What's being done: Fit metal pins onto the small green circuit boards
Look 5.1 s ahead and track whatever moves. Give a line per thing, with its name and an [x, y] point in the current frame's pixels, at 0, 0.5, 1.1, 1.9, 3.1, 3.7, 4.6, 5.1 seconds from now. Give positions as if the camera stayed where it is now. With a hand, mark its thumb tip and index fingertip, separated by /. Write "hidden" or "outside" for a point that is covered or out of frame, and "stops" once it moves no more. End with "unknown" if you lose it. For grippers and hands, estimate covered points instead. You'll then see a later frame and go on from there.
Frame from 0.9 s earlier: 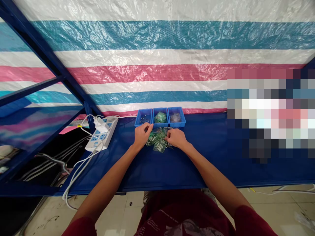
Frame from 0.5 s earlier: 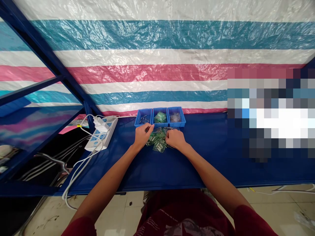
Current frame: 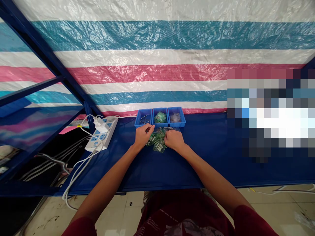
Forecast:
left hand: [154, 126]/[152, 132] [154, 126]/[152, 132] [160, 131]/[160, 130] [157, 127]/[157, 129] [157, 126]/[157, 127] [157, 127]/[159, 122] [159, 129]/[158, 128] [158, 128]/[158, 128]
right hand: [166, 137]/[167, 138] [168, 136]/[168, 136] [165, 128]/[165, 130] [164, 127]/[164, 129] [168, 123]/[165, 130] [166, 126]/[164, 129] [165, 127]/[165, 131] [163, 128]/[163, 131]

